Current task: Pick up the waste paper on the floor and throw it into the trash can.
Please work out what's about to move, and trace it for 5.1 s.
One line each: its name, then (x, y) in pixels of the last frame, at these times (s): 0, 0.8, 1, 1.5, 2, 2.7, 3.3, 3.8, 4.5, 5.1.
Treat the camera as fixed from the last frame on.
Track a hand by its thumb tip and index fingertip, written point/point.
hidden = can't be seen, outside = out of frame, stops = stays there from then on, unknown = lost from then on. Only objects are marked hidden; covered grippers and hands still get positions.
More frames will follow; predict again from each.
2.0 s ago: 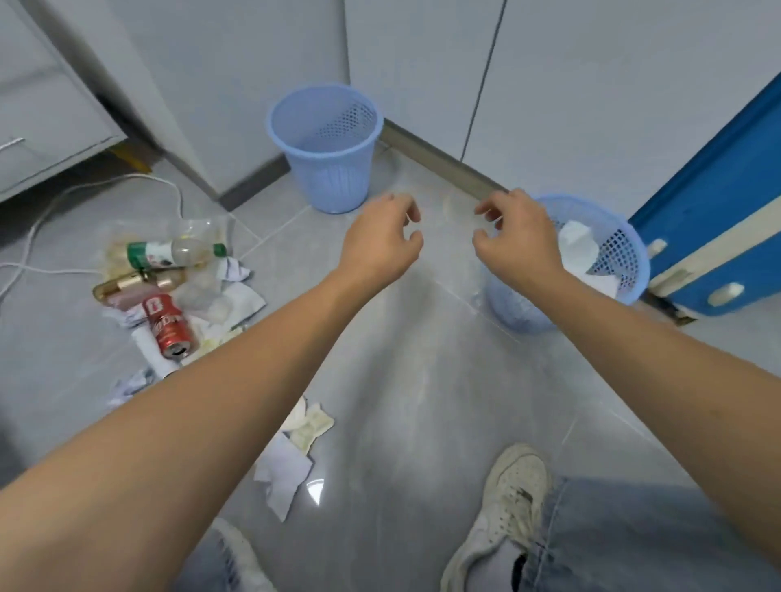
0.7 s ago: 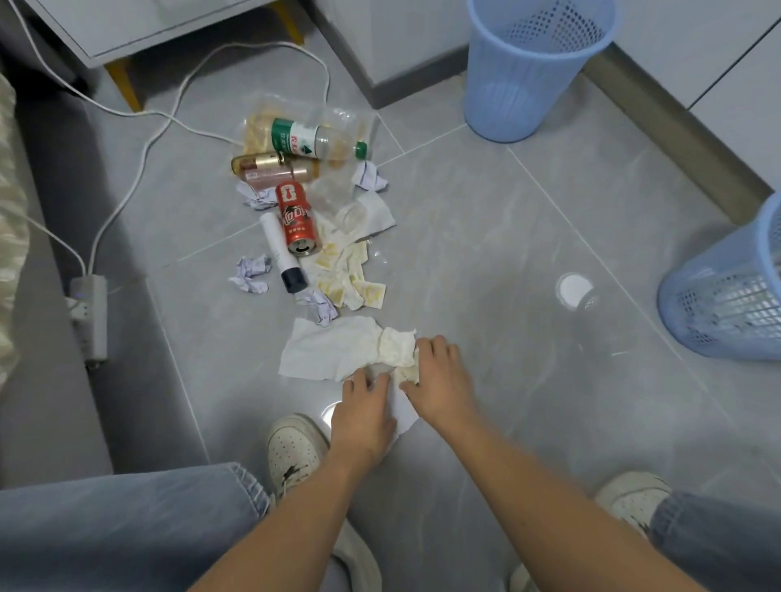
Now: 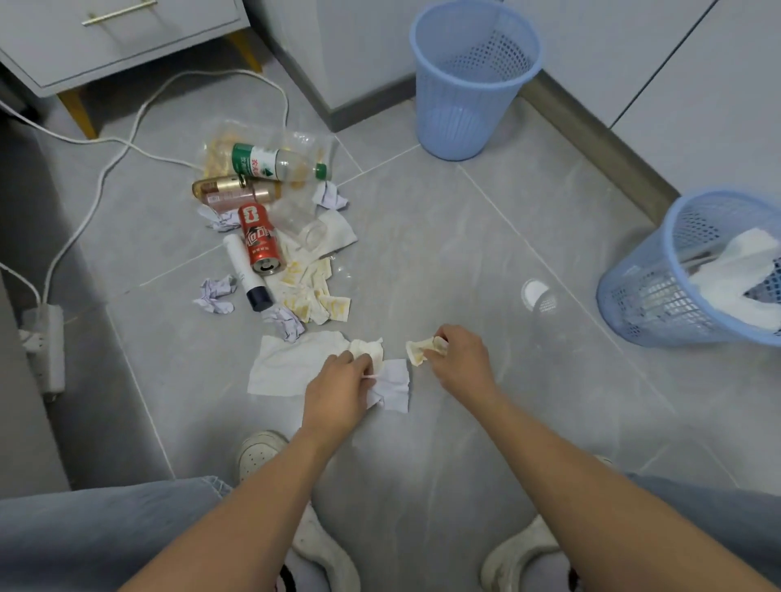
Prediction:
white paper sheet: (390, 385) outside (766, 246) hidden hidden hidden hidden hidden hidden hidden
yellow-stained paper scrap: (425, 350) outside outside hidden hidden hidden hidden hidden hidden hidden
large white tissue: (305, 361) (305, 361) (305, 361) (305, 361) (344, 359) (351, 364) (541, 249) outside (727, 266) (727, 266)
left hand: (372, 377)/(367, 376) (736, 202)/(729, 210) (744, 240)/(727, 231) (609, 250)/(586, 232) (324, 356)/(310, 336) (327, 373)/(336, 361) (495, 259)/(504, 257) (762, 221)/(775, 218) (514, 268)/(518, 253) (303, 318)/(299, 300)
right hand: (430, 355)/(439, 351) outside outside (656, 259)/(658, 246) (381, 358)/(382, 339) (385, 358)/(374, 350) (582, 261)/(584, 252) outside (565, 246)/(561, 241) (338, 324)/(328, 304)

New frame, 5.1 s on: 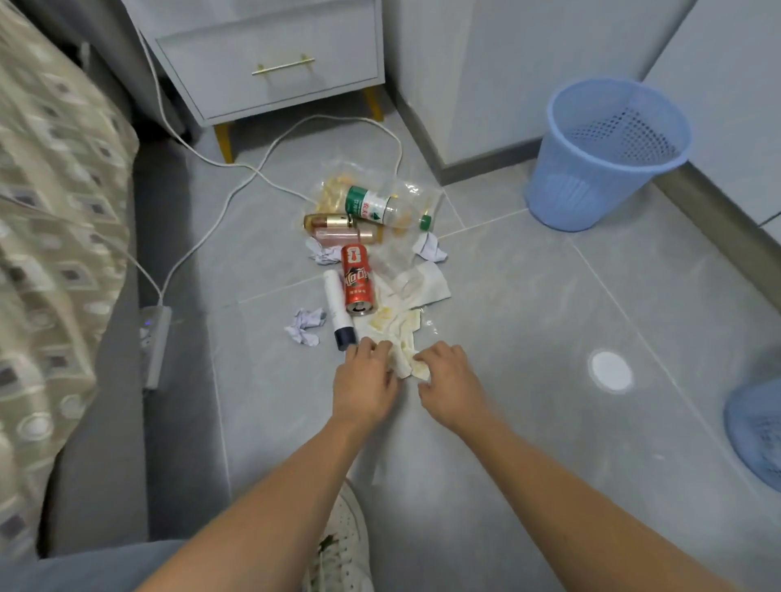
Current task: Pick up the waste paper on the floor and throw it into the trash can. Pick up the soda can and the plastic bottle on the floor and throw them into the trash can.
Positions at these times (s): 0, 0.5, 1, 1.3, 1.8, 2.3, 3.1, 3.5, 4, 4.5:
small yellow paper scrap: (419, 369) (417, 365) (484, 350) (651, 338) outside hidden hidden hidden hidden hidden
red soda can: (356, 278) (356, 278) (356, 278) (356, 278) (356, 278) (356, 278) (356, 278) (353, 263) (370, 261) (469, 173)
clear plastic cup: (393, 264) (393, 264) (393, 264) (393, 264) (393, 264) (393, 264) (393, 264) (385, 259) (406, 258) (518, 211)
left hand: (392, 371)/(389, 351) (382, 369)/(394, 346) (416, 340)/(430, 323) (569, 318)/(596, 301) outside outside (368, 315)/(368, 305) (379, 273)/(352, 260) (384, 282)/(358, 255) (472, 187)/(459, 164)
right hand: (425, 385)/(417, 360) (426, 377)/(421, 365) (490, 359)/(487, 350) (663, 352)/(663, 343) outside outside (421, 322)/(417, 310) (387, 272)/(394, 248) (402, 280)/(413, 238) (505, 225)/(532, 188)

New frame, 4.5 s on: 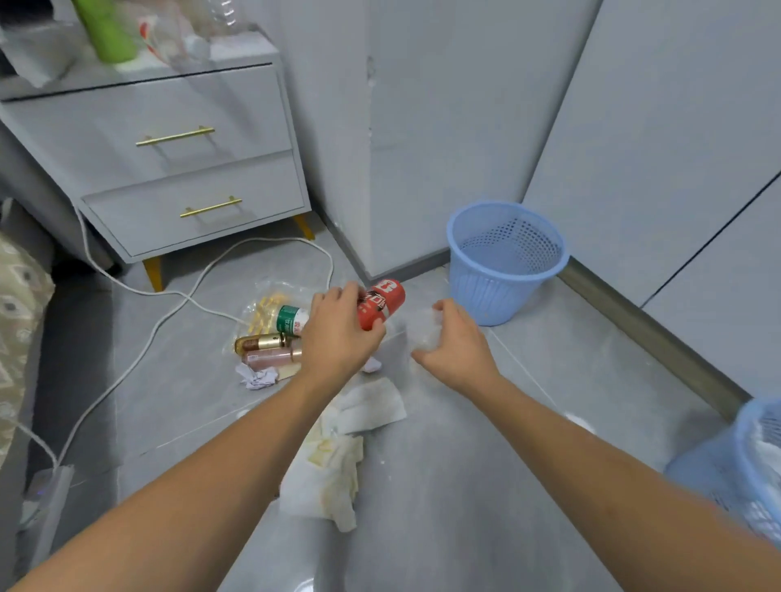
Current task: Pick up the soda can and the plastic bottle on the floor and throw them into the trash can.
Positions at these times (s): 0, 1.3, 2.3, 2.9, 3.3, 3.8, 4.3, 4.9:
red soda can: (379, 302) (470, 288) stops
clear plastic cup: (426, 332) hidden hidden hidden hidden (506, 275) (506, 275) hidden
green-capped plastic bottle: (293, 321) hidden (314, 326) (316, 332) (378, 304) (529, 199) (512, 261) (493, 263)
small pink bottle: (272, 359) hidden hidden (248, 364) (334, 296) (497, 177) (479, 222) (464, 261)
left hand: (378, 320)/(364, 301) (485, 247)/(483, 241) (289, 352)/(295, 340) (298, 361)/(300, 352) (343, 297)/(336, 289) (494, 181)/(498, 173) (487, 256)/(491, 250) (332, 287)/(331, 283)
right hand: (415, 349)/(434, 312) (498, 259)/(505, 252) (347, 343)/(350, 326) (349, 341)/(352, 332) (393, 297)/(399, 285) (548, 198)/(559, 187) (508, 263)/(515, 245) (399, 312)/(403, 302)

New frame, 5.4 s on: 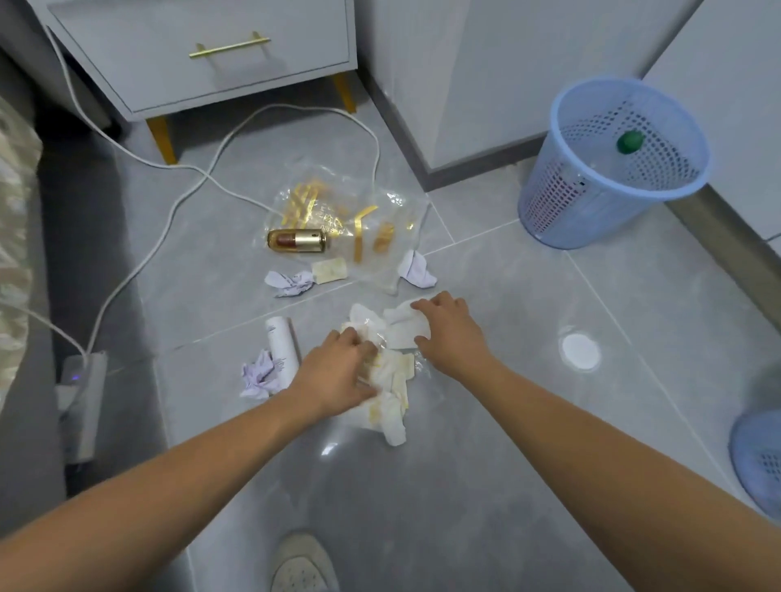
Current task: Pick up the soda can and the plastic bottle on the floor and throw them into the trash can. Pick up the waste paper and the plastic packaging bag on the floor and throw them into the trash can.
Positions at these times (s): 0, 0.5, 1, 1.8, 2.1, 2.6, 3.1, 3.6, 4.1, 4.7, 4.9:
folded white tissue: (406, 325) (421, 324) (496, 298) outside hidden hidden hidden hidden hidden hidden hidden
yellow-stained paper piece: (372, 363) (370, 350) (442, 316) hidden hidden hidden hidden hidden hidden hidden hidden
stained tissue strip: (393, 413) (393, 413) (393, 413) (393, 413) (393, 413) (393, 413) (397, 396) (417, 384) (483, 341) outside outside
left hand: (377, 389)/(375, 353) (374, 378)/(376, 360) (450, 328)/(448, 313) outside outside (421, 316)/(417, 297) (359, 361)/(370, 338) (356, 348)/(369, 347) (413, 311)/(426, 311) outside outside
right hand: (419, 336)/(415, 304) (445, 332)/(439, 327) (525, 315)/(523, 309) outside outside (479, 352)/(482, 336) (405, 422)/(396, 388) (422, 388)/(418, 380) (500, 347)/(501, 342) outside outside

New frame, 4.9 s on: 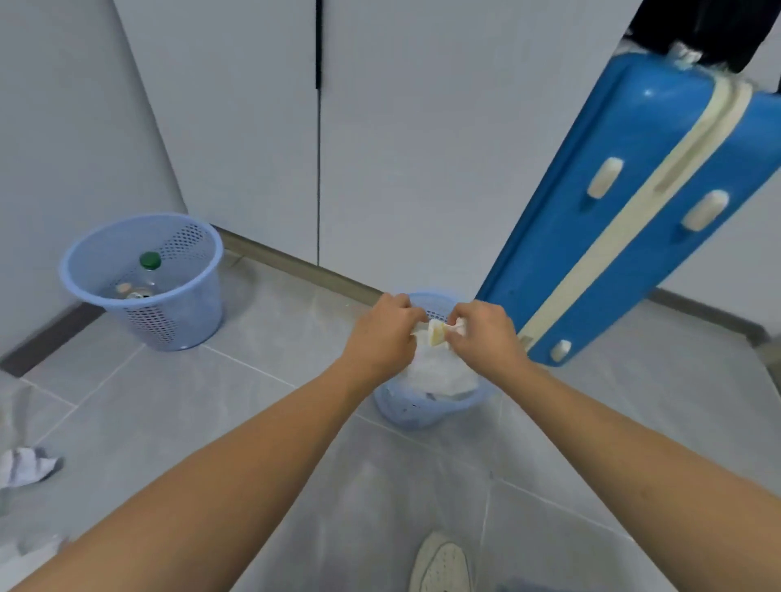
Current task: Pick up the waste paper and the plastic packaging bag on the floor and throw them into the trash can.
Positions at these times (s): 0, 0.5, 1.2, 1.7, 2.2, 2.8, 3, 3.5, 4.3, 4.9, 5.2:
stained tissue strip: (442, 331) (296, 330) (296, 330) (296, 330) hidden hidden hidden hidden hidden hidden hidden
blue mesh trash basket: (431, 366) (423, 358) (297, 319) stops
white tissue: hidden hidden hidden hidden outside (21, 587) outside outside outside (272, 278) (262, 310)
white tissue sheet: outside outside outside outside outside (47, 567) (86, 534) (122, 520) (110, 444) (300, 269) (296, 297)
left hand: (411, 333)/(423, 316) (391, 367)/(372, 337) (233, 326)/(217, 299) outside outside outside outside outside outside (236, 278)/(247, 269) (228, 308)/(224, 286)
right hand: (448, 335)/(448, 329) (456, 365)/(471, 337) (319, 323)/(327, 298) (62, 521)/(59, 499) outside (85, 545)/(70, 552) (121, 521)/(109, 523) (145, 514)/(140, 511) (128, 448)/(120, 442) (314, 277)/(306, 273) (289, 309)/(292, 287)

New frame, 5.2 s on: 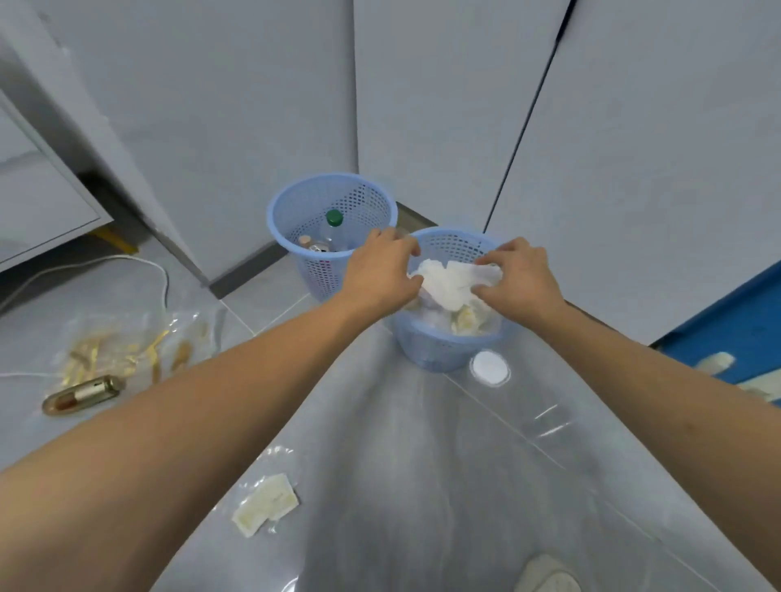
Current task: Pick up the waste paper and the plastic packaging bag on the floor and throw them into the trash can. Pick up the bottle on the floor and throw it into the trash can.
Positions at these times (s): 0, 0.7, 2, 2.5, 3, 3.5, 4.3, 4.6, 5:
small clear plastic bag: (266, 474) (264, 450) (279, 362) (446, 226) (463, 281) hidden hidden hidden hidden
flat yellow-stained paper: (265, 504) (265, 500) (343, 381) (479, 266) (462, 306) hidden hidden hidden hidden
left hand: (419, 276)/(416, 252) (204, 484)/(219, 459) (215, 400)/(231, 392) (405, 232)/(416, 232) (445, 299)/(439, 301) (410, 279)/(397, 253) outside (16, 502)/(13, 488) (32, 524)/(86, 485)
right hand: (474, 290)/(478, 266) (260, 520)/(268, 490) (343, 386)/(338, 382) (501, 262)/(491, 260) (472, 304)/(464, 293) (445, 287)/(437, 271) (75, 513)/(85, 494) (107, 482)/(110, 467) (94, 396)/(86, 377)

